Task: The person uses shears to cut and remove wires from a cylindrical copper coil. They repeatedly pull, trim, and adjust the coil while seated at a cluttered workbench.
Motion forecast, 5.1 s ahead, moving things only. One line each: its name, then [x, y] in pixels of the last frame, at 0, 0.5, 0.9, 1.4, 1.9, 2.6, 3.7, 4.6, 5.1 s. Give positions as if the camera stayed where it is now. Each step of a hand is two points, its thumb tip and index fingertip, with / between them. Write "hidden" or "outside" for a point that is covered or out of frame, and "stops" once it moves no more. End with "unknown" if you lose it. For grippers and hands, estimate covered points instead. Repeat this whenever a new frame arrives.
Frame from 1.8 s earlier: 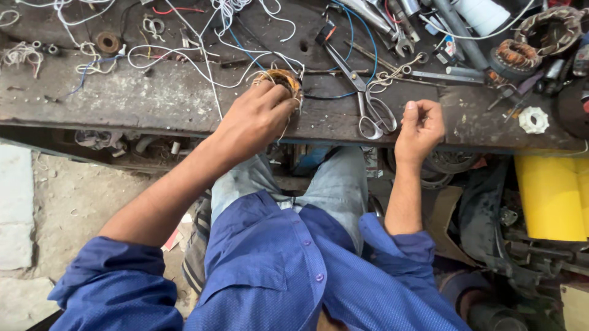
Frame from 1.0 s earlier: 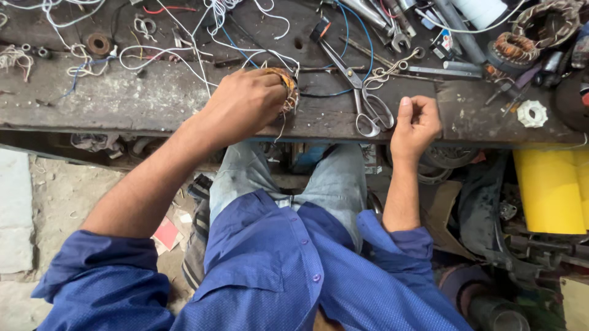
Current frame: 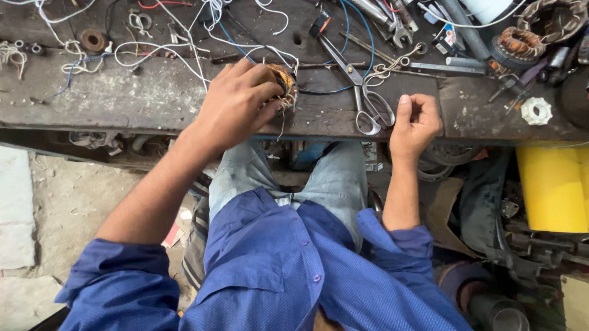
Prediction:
left hand: [277, 106]/[276, 96] [287, 102]/[287, 93] [287, 109]/[283, 104] [285, 108]/[290, 100] [286, 112]/[285, 105] [283, 106]/[282, 94] [285, 101]/[281, 96] [286, 105]/[283, 99] [278, 99]/[275, 92]

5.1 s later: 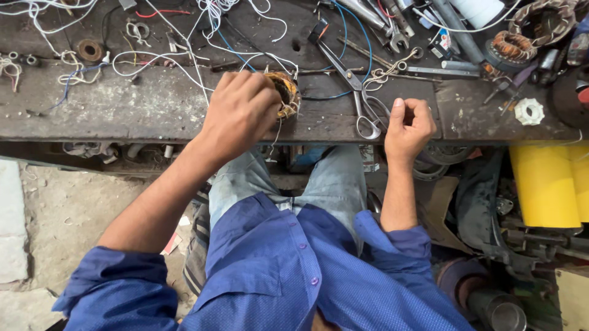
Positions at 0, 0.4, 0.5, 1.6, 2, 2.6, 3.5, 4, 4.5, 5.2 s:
left hand: [276, 108]/[274, 100] [281, 116]/[280, 110] [281, 114]/[281, 107] [278, 110]/[274, 103] [278, 115]/[276, 104] [283, 107]/[279, 105] [284, 117]/[287, 115] [274, 136]/[277, 116] [283, 119]/[270, 112] [285, 125]/[285, 117]

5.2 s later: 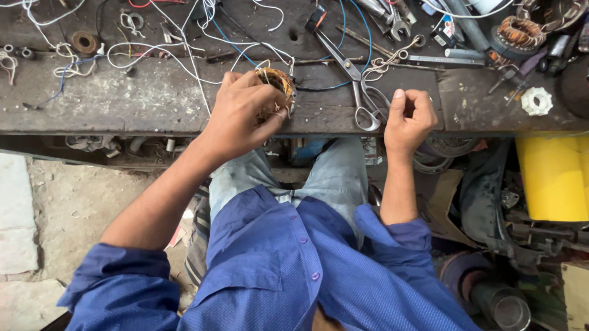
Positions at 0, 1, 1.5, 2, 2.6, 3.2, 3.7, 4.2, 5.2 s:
copper wire stator coil: [271, 89] [273, 104] [268, 104] [272, 101] [266, 92] [265, 93] [246, 81] [242, 84] [231, 86]
large steel shears: [352, 72] [352, 72] [352, 72] [352, 72] [352, 72] [351, 69] [342, 86] [346, 118] [297, 165]
left hand: [282, 115]/[282, 106] [282, 121]/[273, 95] [269, 117]/[265, 98] [205, 72]/[211, 53] [257, 83]/[245, 51] [258, 85]/[249, 62] [252, 82]/[224, 54] [252, 85]/[229, 58] [238, 84]/[216, 66]
right hand: [400, 88]/[403, 98] [279, 153]/[284, 144] [304, 183]/[307, 195] [329, 119]/[326, 109] [284, 130]/[287, 111] [355, 103]/[366, 85] [344, 128]/[355, 109] [369, 162]/[364, 152] [350, 200]/[306, 199]

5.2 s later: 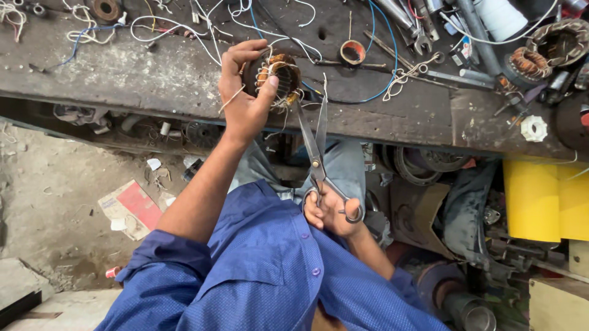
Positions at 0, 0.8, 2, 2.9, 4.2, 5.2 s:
copper wire stator coil: [273, 79] [279, 77] [279, 78] [298, 90] [306, 92] [302, 91]
large steel shears: [318, 165] [322, 163] [301, 152] [411, 140] [384, 114] [378, 105]
left hand: [274, 77]/[256, 56] [282, 82]/[265, 58] [269, 69]/[263, 51] [291, 76]/[288, 62] [300, 79]/[293, 72] [314, 113]/[298, 67]
right hand: [363, 205]/[315, 199] [366, 202]/[319, 195] [309, 190]/[292, 171] [410, 186]/[377, 163] [389, 146]/[399, 121] [333, 98]/[333, 90]

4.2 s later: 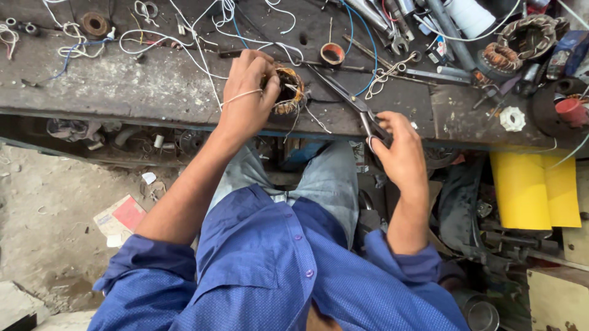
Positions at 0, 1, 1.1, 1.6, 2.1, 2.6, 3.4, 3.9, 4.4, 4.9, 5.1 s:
large steel shears: [361, 108] [351, 99] stops
short white string piece: hidden [292, 91] [295, 91] [302, 92] [297, 95] [291, 100] [303, 117] [311, 123] [315, 126] [311, 128] [303, 134]
left hand: [278, 79]/[270, 73] [294, 112]/[274, 68] [294, 112]/[276, 71] [294, 113]/[275, 74] [294, 115]/[275, 73] [295, 119]/[273, 56] [289, 125]/[291, 74] [290, 126]/[291, 75] [289, 126]/[287, 71] [289, 129]/[293, 77] [292, 122]/[290, 72]
right hand: [372, 139]/[378, 115] [311, 96]/[311, 88] [309, 94]/[308, 88] [320, 85]/[322, 82] [308, 104]/[309, 96] [311, 112]/[311, 100] [310, 111]/[311, 113] [325, 113]/[320, 122] [330, 119]/[326, 126] [323, 121]/[319, 132] [295, 139]/[292, 149]

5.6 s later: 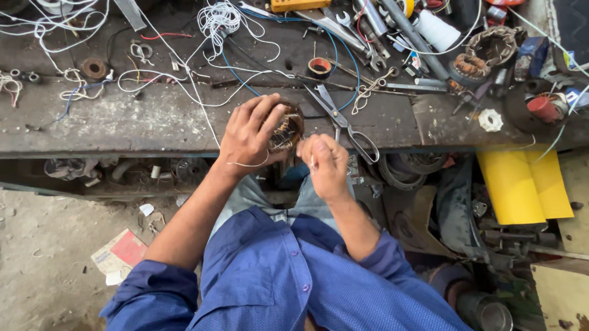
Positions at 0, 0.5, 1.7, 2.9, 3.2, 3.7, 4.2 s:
copper wire stator coil: [282, 129] [283, 131] [267, 110] [276, 126] [276, 126] [271, 126] [270, 128]
short white string piece: [311, 158] [323, 165] [414, 202] [406, 146] stops
left hand: [283, 154]/[283, 107] [291, 148]/[281, 108] [280, 126]/[258, 82] [237, 171]/[220, 181] [293, 119]/[290, 58] [277, 151]/[283, 138] [271, 136]/[268, 130]
right hand: [321, 139]/[317, 162] [339, 144]/[335, 167] [452, 184]/[438, 199] [396, 183]/[408, 171] [371, 186]/[378, 171] [360, 177]/[368, 168] [355, 180]/[360, 171]

